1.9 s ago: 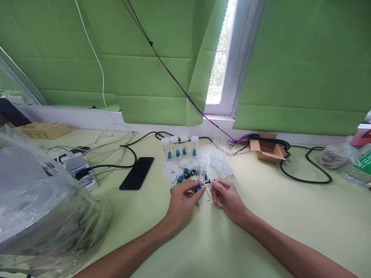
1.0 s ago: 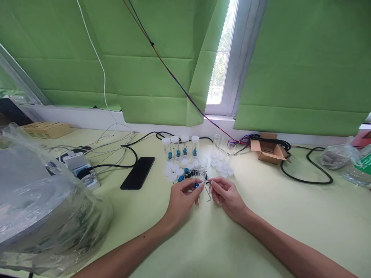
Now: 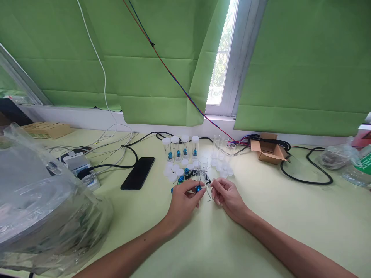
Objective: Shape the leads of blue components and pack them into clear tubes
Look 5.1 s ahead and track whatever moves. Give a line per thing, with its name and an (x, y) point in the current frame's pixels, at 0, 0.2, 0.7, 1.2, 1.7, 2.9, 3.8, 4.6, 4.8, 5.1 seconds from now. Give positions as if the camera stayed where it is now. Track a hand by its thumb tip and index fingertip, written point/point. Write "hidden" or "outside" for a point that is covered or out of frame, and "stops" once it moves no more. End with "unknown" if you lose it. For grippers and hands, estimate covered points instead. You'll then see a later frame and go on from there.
right hand: (214, 179)/(213, 188) (214, 179)/(213, 189) (214, 178)/(216, 192) (214, 182)/(210, 179) (214, 182)/(211, 183) (213, 182)/(216, 192) (215, 181)/(209, 180) (214, 182)/(209, 183) (214, 181)/(210, 185) (214, 180)/(211, 186)

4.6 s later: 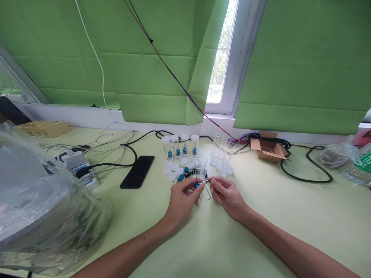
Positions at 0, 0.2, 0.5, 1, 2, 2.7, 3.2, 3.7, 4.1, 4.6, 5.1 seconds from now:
left hand: (206, 185)/(204, 184) (205, 186)/(204, 185) (205, 187)/(205, 186) (207, 189)/(207, 187) (208, 191)/(209, 190) (205, 187)/(205, 187) (206, 188)/(206, 187) (206, 188)/(206, 186) (207, 188)/(207, 186) stops
right hand: (213, 181)/(208, 181) (213, 180)/(210, 184) (214, 179)/(210, 184) (213, 178)/(213, 188) (212, 178)/(215, 191) (212, 182)/(210, 180) (212, 181)/(214, 187) (212, 180)/(215, 190) stops

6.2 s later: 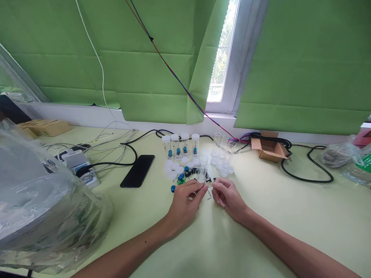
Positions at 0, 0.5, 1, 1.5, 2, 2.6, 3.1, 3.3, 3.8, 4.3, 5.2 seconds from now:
blue component with thin leads: (202, 188) (201, 187) (201, 187) (196, 182) (197, 182) (198, 184) (198, 184) (198, 184) (198, 187) (200, 187) (201, 190)
left hand: (207, 188)/(206, 200) (206, 187)/(203, 202) (206, 186)/(203, 200) (201, 180)/(198, 196) (202, 181)/(201, 194) (203, 183)/(199, 199) (203, 184)/(201, 201) (204, 184)/(202, 199) (206, 186)/(208, 190) (207, 188)/(209, 186) (207, 190)/(212, 189)
right hand: (211, 182)/(218, 193) (211, 183)/(218, 194) (210, 184)/(218, 195) (210, 185)/(208, 183) (211, 182)/(209, 187) (211, 181)/(210, 189) (211, 181)/(212, 191) (211, 181)/(212, 192) (212, 179)/(212, 190) (214, 178)/(214, 189) (213, 178)/(215, 191)

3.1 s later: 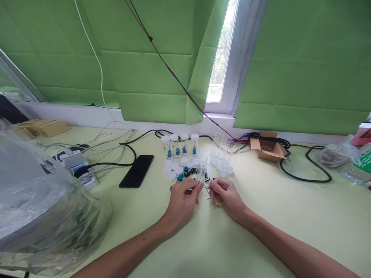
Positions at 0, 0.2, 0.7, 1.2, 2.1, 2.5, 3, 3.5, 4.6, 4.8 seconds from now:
blue component with thin leads: (198, 185) (198, 185) (197, 187) (199, 187) (200, 190) stops
left hand: (203, 185)/(200, 201) (203, 184)/(201, 200) (205, 186)/(207, 190) (207, 188)/(209, 186) (206, 190)/(211, 189) (206, 191)/(211, 190) (206, 190)/(210, 188) (205, 188)/(207, 187) (205, 190)/(202, 190) (206, 191)/(202, 192)

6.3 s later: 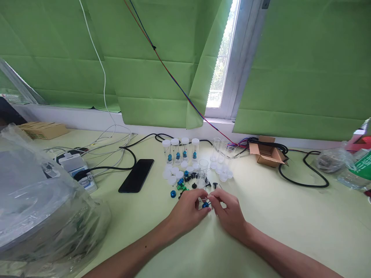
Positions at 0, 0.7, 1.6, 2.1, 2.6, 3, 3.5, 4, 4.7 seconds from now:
blue component with thin leads: (205, 204) (202, 199) (198, 188) (199, 186) (205, 189) (209, 181) (212, 184) (205, 181) (204, 185)
left hand: (209, 208)/(210, 205) (209, 199)/(207, 200) (199, 179)/(198, 184) (199, 180)/(198, 183) (205, 184)/(205, 187) (206, 181)/(210, 181) (211, 191)/(217, 188) (203, 175)/(203, 180) (203, 179)/(204, 187)
right hand: (211, 196)/(209, 204) (214, 188)/(207, 181) (212, 190)/(207, 189) (211, 189)/(207, 189) (213, 189)/(208, 186) (215, 187)/(211, 183) (217, 186)/(213, 181) (219, 188)/(214, 183) (217, 191)/(211, 186)

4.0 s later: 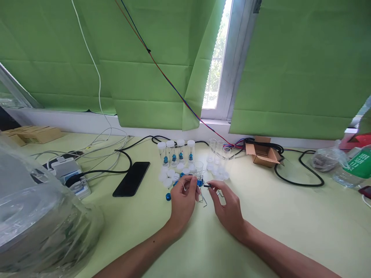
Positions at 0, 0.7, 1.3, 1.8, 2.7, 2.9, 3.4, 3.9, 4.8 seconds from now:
blue component with thin leads: (199, 183) (199, 188) (198, 188) (199, 189) (201, 188) (201, 189) (201, 189) (200, 187) (201, 191)
small black plug piece: (208, 185) (206, 189) (205, 190) (206, 191) (206, 189) (206, 190) (205, 190) (206, 189) (207, 193)
left hand: (198, 178)/(198, 183) (198, 182)/(199, 189) (198, 181)/(199, 188) (199, 182)/(202, 190) (200, 183)/(205, 189) (200, 183)/(205, 188) (200, 183)/(202, 190) (191, 177)/(205, 184) (199, 183)/(205, 191)

